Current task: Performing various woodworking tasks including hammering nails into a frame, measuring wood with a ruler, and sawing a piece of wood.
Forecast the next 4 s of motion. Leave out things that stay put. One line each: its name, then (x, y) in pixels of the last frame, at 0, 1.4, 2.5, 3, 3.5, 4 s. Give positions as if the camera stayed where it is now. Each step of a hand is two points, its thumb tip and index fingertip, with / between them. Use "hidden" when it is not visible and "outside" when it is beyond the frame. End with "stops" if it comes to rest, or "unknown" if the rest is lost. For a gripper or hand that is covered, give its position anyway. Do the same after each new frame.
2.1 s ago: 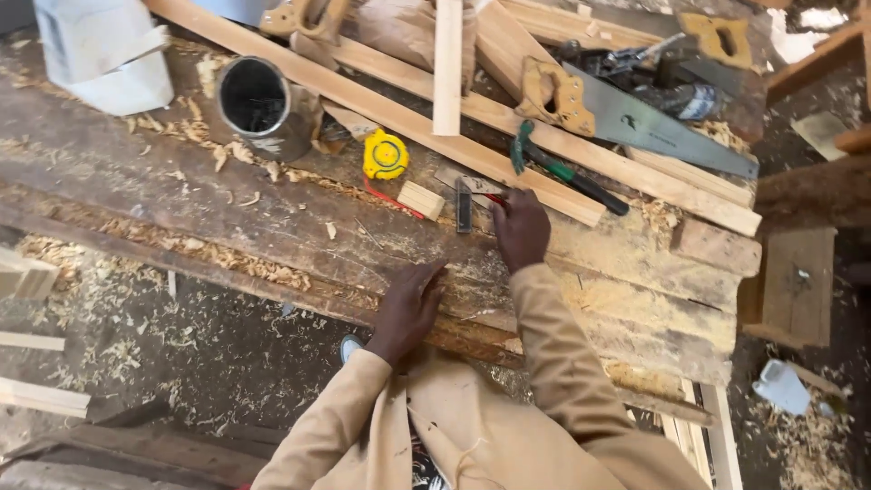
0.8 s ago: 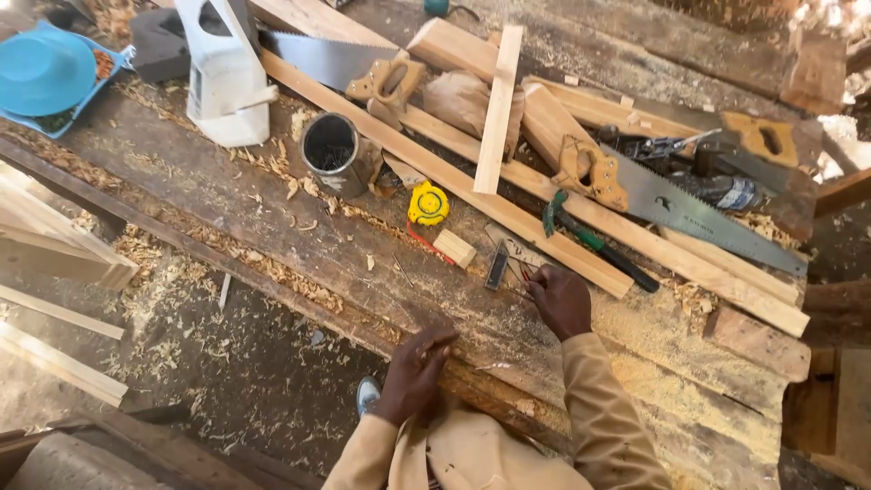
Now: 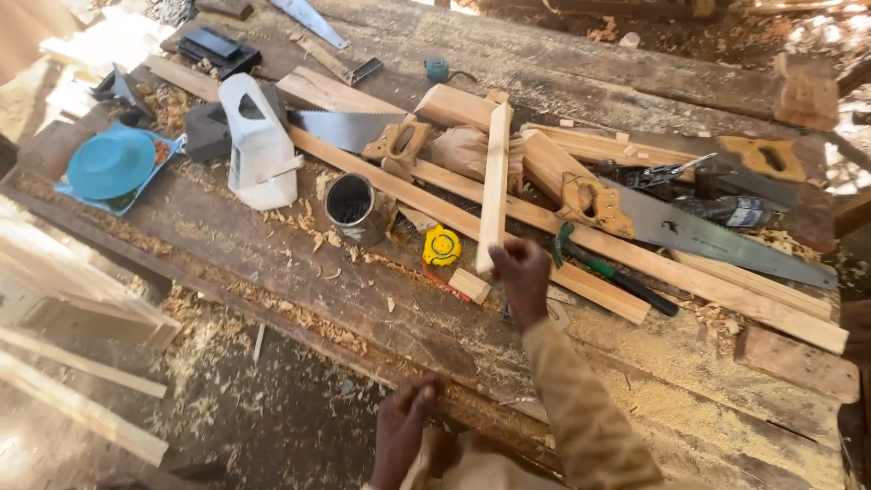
short pale wooden strip: (494, 188) (472, 299) (405, 303) (382, 293) (389, 290) (393, 294)
metal try square with black handle: (551, 313) (521, 284) (599, 423) (612, 350) stops
red pencil: hidden hidden hidden (527, 398) (571, 447) outside
left hand: (430, 383)/(444, 380) (436, 356)/(431, 319) (439, 338)/(449, 313) (418, 326)/(420, 301) (421, 324)/(428, 300) (425, 324)/(432, 302)
right hand: (489, 249)/(496, 254) (513, 297)/(540, 288) (571, 438)/(590, 445) (518, 422)/(519, 393) (595, 486)/(598, 462) outside/(599, 487)

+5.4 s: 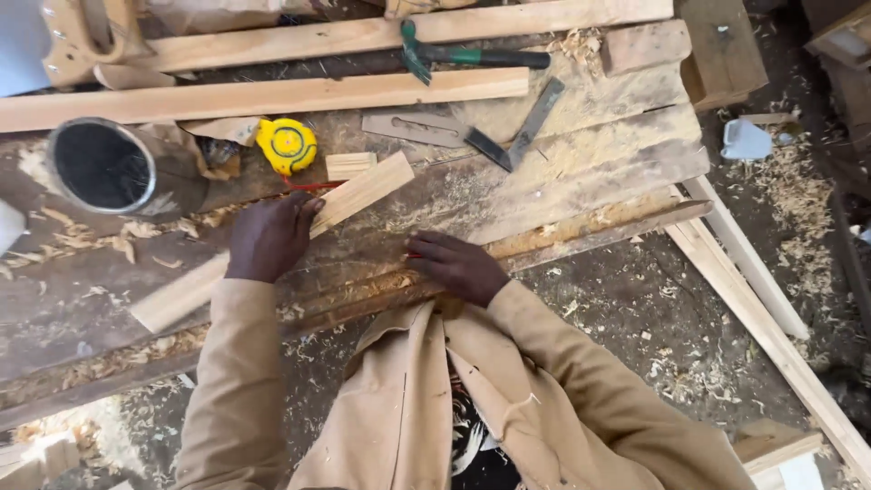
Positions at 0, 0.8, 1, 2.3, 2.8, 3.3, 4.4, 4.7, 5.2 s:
short pale wooden strip: (275, 241) (236, 269) (254, 264) (309, 261) (305, 261) (302, 259) (330, 268) (335, 265) (339, 265)
metal try square with black handle: (525, 136) (525, 136) (539, 114) (409, 199) (410, 199) (401, 193) (454, 210) (460, 202) (465, 201)
red pencil: (408, 256) (485, 141) (505, 110) hidden hidden hidden hidden (485, 229) hidden
left hand: (313, 206)/(306, 208) (277, 220)/(276, 218) (320, 246)/(303, 210) (426, 266)/(415, 222) (422, 260)/(422, 218) (418, 257)/(417, 231) (417, 253)/(423, 231) (431, 251)/(435, 244) (431, 246)/(438, 239)
right hand: (432, 268)/(412, 257) (427, 178)/(410, 168) (481, 138)/(494, 121) (486, 226)/(478, 210) (435, 213)/(429, 206) (463, 255)/(446, 250) (448, 265)/(449, 246) (467, 252)/(469, 235) (483, 243)/(477, 237)

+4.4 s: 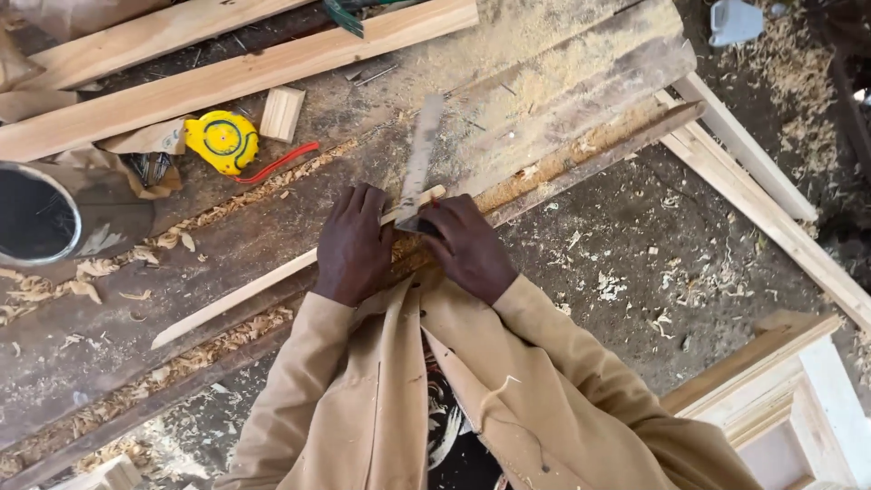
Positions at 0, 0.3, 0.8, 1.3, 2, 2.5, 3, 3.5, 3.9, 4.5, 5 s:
short pale wooden strip: (299, 265) (302, 262) (306, 260) (303, 262) (301, 264) (292, 274) (157, 286) (213, 290) (216, 287) stops
metal try square with black handle: (418, 174) (422, 164) (428, 161) (426, 162) (425, 163) (432, 164) (551, 162) (583, 181) (598, 131) (522, 32) (522, 32)
red pencil: hidden (456, 188) hidden hidden hidden hidden hidden hidden hidden (541, 84) (524, 101)
left hand: (391, 228)/(391, 203) (403, 224)/(406, 215) (402, 219)/(408, 209) (401, 220)/(407, 210) (400, 224)/(405, 214) (392, 227)/(400, 197) outside (158, 329)/(185, 335) (336, 263)/(302, 235) (350, 237)/(325, 208) (346, 232)/(321, 207)
right hand: (424, 235)/(421, 215) (442, 217)/(440, 198) (455, 205)/(448, 199) (441, 205)/(433, 202) (436, 212)/(428, 209) (423, 228)/(425, 195) (568, 191)/(560, 195) (597, 204)/(594, 200) (621, 157)/(612, 160) (539, 116)/(525, 98) (518, 136)/(509, 116)

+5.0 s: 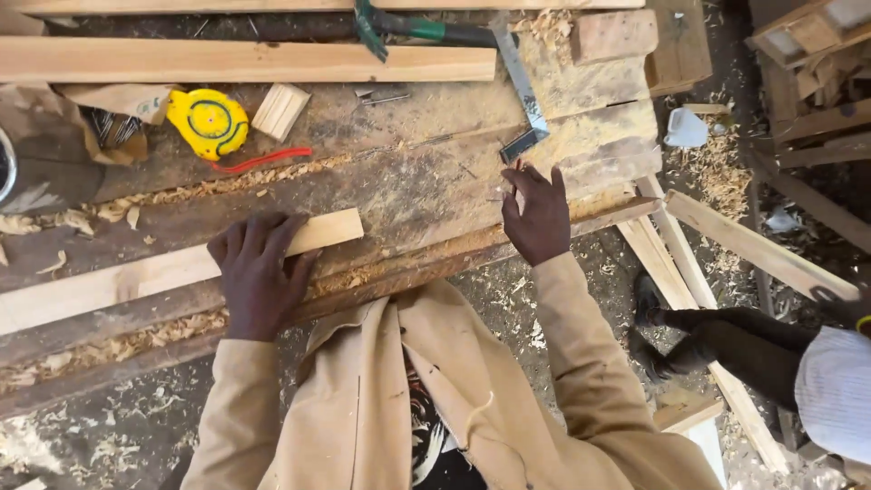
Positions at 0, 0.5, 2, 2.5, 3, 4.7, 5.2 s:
short pale wooden strip: (163, 272) (171, 273) (223, 272) (218, 274) (268, 254) hidden hidden
metal try square with black handle: (527, 101) (527, 101) (527, 101) (525, 95) (576, 129) hidden hidden
red pencil: (519, 165) (544, 185) hidden (595, 121) hidden hidden (466, 202)
left hand: (321, 248)/(301, 218) (321, 249)/(302, 219) (333, 254)/(316, 227) (332, 257)/(319, 229) (350, 249)/(343, 222) unknown
right hand: (506, 194)/(502, 174) (540, 213)/(527, 197) (553, 176)/(561, 152) (526, 138)/(570, 124) (575, 163)/(568, 173) (437, 228)/(433, 217) (465, 220)/(454, 189)

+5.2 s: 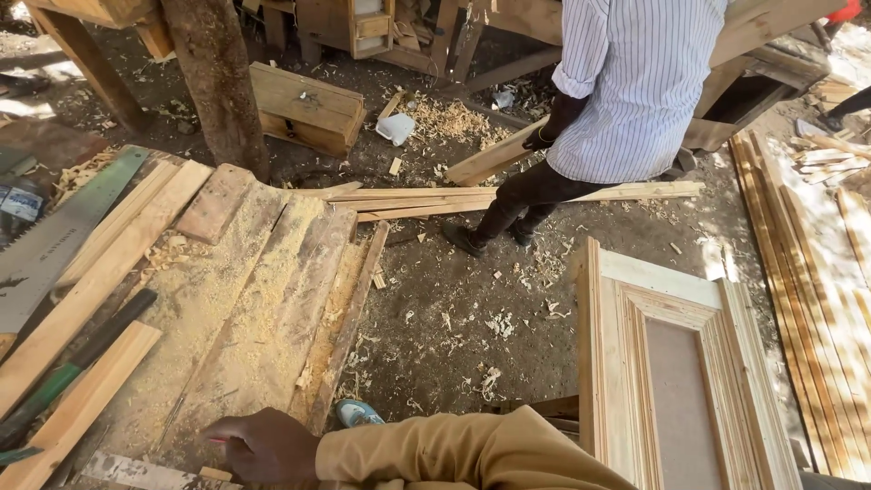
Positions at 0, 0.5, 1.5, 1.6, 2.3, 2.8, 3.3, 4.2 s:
metal try square with black handle: hidden hidden outside outside outside outside (171, 475) outside
red pencil: (218, 438) (216, 437) (200, 473) (186, 484) outside outside (210, 479) outside
right hand: (231, 450)/(200, 444) (235, 437)/(209, 438) (212, 466)/(189, 469) (201, 477)/(178, 481) outside outside outside outside

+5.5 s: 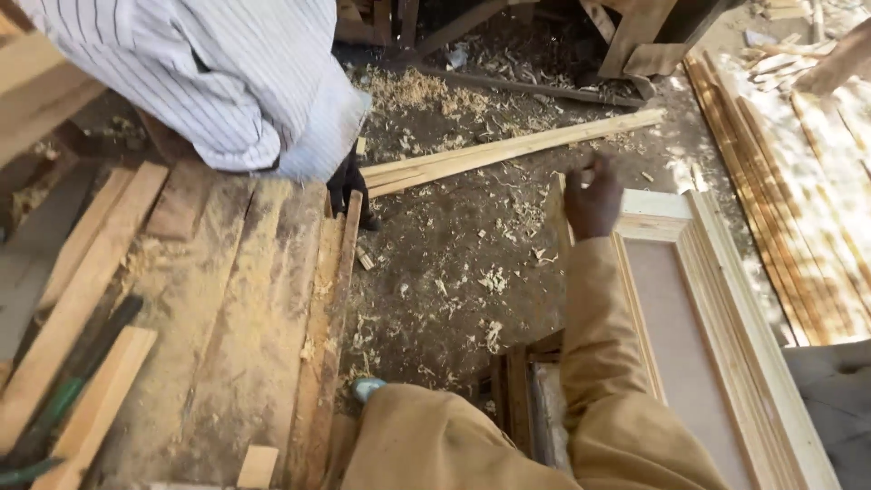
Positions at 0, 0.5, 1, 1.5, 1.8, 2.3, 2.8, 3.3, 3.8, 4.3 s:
short pale wooden strip: hidden hidden outside outside outside outside outside outside (249, 478) outside
metal try square with black handle: hidden hidden outside outside outside outside outside outside (195, 486) (197, 481)
red pencil: hidden (679, 185) (639, 210) (565, 206) (531, 200) (495, 200) (318, 333) (299, 371) (278, 413) (257, 457)
right hand: (571, 170)/(579, 168) (603, 202)/(655, 183) (585, 227)/(617, 218) (523, 232)/(553, 200) (490, 230)/(518, 192) (459, 229)/(484, 195) (328, 343)/(315, 343) (636, 211)/(634, 201) (732, 325)/(727, 299) (274, 453)/(245, 458)

